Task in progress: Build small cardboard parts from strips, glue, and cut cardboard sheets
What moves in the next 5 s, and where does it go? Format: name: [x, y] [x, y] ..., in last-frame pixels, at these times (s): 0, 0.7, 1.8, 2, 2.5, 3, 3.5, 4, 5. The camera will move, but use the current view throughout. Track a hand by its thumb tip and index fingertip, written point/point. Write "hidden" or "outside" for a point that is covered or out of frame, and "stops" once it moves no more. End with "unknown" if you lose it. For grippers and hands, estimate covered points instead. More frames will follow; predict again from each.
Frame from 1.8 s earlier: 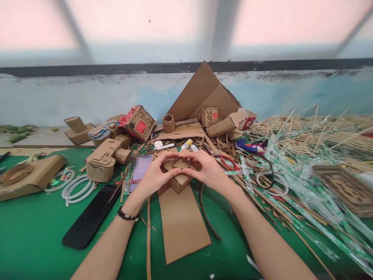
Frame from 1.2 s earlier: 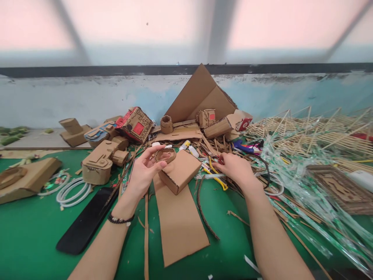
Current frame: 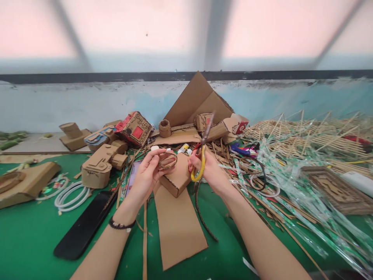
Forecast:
narrow curled cardboard strip: [167, 161] [160, 150] [162, 148] [162, 149] [164, 155] [162, 155] [164, 149] [165, 148] [162, 159]
scissors with red and yellow handles: [201, 152] [179, 164] [177, 168] [177, 169] [190, 158] [185, 158] [177, 168] [177, 168] [183, 164]
left hand: [161, 155]/[165, 151] [157, 157]/[156, 151] [158, 161]/[156, 157] [158, 162]/[156, 157] [148, 156]/[149, 150] [157, 157]/[153, 151] [158, 161]/[153, 156] stops
right hand: [187, 157]/[192, 158] [176, 174]/[182, 169] [172, 177]/[181, 176] [172, 177]/[182, 178] [183, 161]/[193, 167] [179, 166]/[188, 166] [171, 178]/[182, 175] [170, 178]/[184, 177] [179, 168]/[189, 173]

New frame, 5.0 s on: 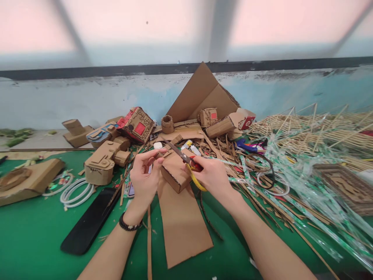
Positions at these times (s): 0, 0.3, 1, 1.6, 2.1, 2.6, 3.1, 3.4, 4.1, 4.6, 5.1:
narrow curled cardboard strip: [165, 156] [172, 155] [181, 170] [181, 167] [178, 165] [181, 166] [163, 155] stops
scissors with red and yellow handles: [188, 161] [201, 150] [212, 151] [203, 156] [200, 155] [203, 153] [186, 159] [185, 159] stops
left hand: [163, 157]/[158, 154] [158, 155]/[154, 151] [173, 159]/[174, 156] [179, 163]/[180, 158] [176, 161]/[177, 156] [177, 163]/[179, 153] [157, 151]/[158, 145] [159, 152]/[159, 146] [163, 154]/[163, 149] [162, 156]/[162, 149] [162, 155]/[160, 148]
right hand: [183, 165]/[193, 170] [192, 153]/[198, 159] [191, 158]/[193, 154] [185, 164]/[185, 160] [182, 164]/[184, 159] [185, 160]/[186, 158] [179, 166]/[189, 163] [178, 166]/[188, 164] [177, 167]/[188, 165] [177, 165]/[187, 165] [179, 168]/[189, 168]

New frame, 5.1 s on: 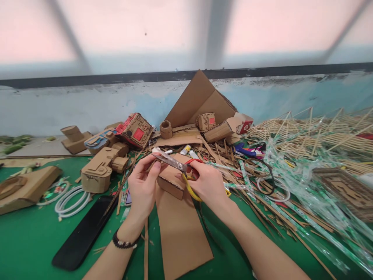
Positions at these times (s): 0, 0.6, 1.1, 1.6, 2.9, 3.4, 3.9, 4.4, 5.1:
narrow curled cardboard strip: [161, 162] [163, 164] [164, 170] [188, 160] [182, 166] [183, 164] [189, 165] [186, 167] [184, 168]
scissors with red and yellow handles: [184, 169] [196, 157] [216, 164] [228, 168] stops
left hand: [159, 162]/[158, 155] [159, 159]/[165, 156] [158, 159]/[169, 158] [188, 154]/[193, 149] [177, 154]/[183, 151] [184, 161]/[184, 158] [188, 165]/[187, 157] [189, 167]/[190, 160] [188, 167]/[188, 160]
right hand: [177, 175]/[187, 174] [185, 162]/[189, 172] [221, 163]/[223, 163] [196, 162]/[195, 157] [190, 166]/[193, 162] [193, 167]/[190, 161] [201, 163]/[195, 160] [199, 165]/[191, 164] [196, 165]/[190, 159]

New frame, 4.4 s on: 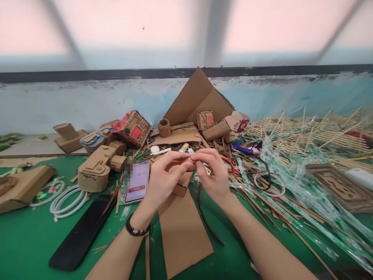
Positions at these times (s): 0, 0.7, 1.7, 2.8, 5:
narrow curled cardboard strip: [187, 164] [185, 165] [154, 152] [157, 151] [158, 151]
white glue bottle with yellow label: hidden hidden [192, 150] hidden [210, 139]
left hand: [190, 164]/[190, 157] [188, 164]/[188, 158] [158, 151]/[157, 146] [162, 153]/[162, 149] [164, 153]/[163, 150]
right hand: [200, 162]/[192, 161] [196, 162]/[191, 156] [189, 148]/[188, 147] unknown

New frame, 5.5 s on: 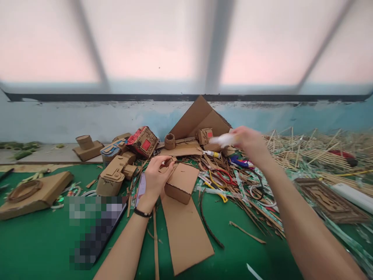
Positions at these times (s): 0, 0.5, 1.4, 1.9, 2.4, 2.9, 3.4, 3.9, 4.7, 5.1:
narrow curled cardboard strip: [168, 163] [168, 162] [177, 169] [182, 172] [188, 174] [188, 174] [192, 175] [194, 175] stops
white glue bottle with yellow label: [226, 140] [223, 139] [211, 156] [211, 163] [211, 165] stops
left hand: [173, 165]/[172, 162] [173, 166]/[172, 162] [181, 170]/[182, 166] [186, 172]/[186, 169] [191, 175]/[191, 170] [192, 175]/[191, 171] [193, 175]/[192, 170] [194, 176]/[193, 170] [197, 178]/[194, 172] [197, 177]/[195, 172]
right hand: [253, 135]/[250, 129] [245, 139]/[243, 134] [217, 153]/[213, 159] [216, 157]/[213, 164] [215, 159]/[215, 167] stops

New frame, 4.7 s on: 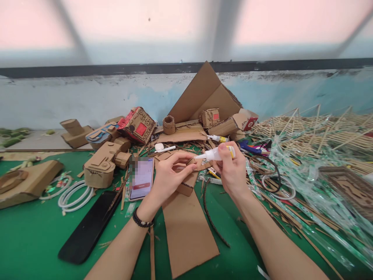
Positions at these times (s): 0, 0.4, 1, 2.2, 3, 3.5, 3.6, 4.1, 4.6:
narrow curled cardboard strip: [195, 165] [195, 165] [196, 164] [195, 160] [158, 172] [166, 169] [170, 166] [175, 155] [193, 154]
white glue bottle with yellow label: [218, 154] [218, 154] [219, 154] [230, 136] [192, 142] [193, 146] stops
left hand: [198, 166]/[195, 159] [199, 166]/[196, 159] [199, 169]/[194, 161] [192, 161]/[188, 156] [147, 147]/[156, 143] [160, 147]/[166, 145] [158, 146]/[163, 142] [149, 143]/[154, 141] [182, 154]/[179, 149]
right hand: [223, 144]/[221, 154] [221, 144]/[221, 154] [222, 144]/[222, 153] [233, 139]/[234, 139] [191, 143]/[190, 139] [197, 143]/[195, 140] [197, 148]/[193, 143] [184, 170]/[184, 161] [203, 153]/[208, 136]

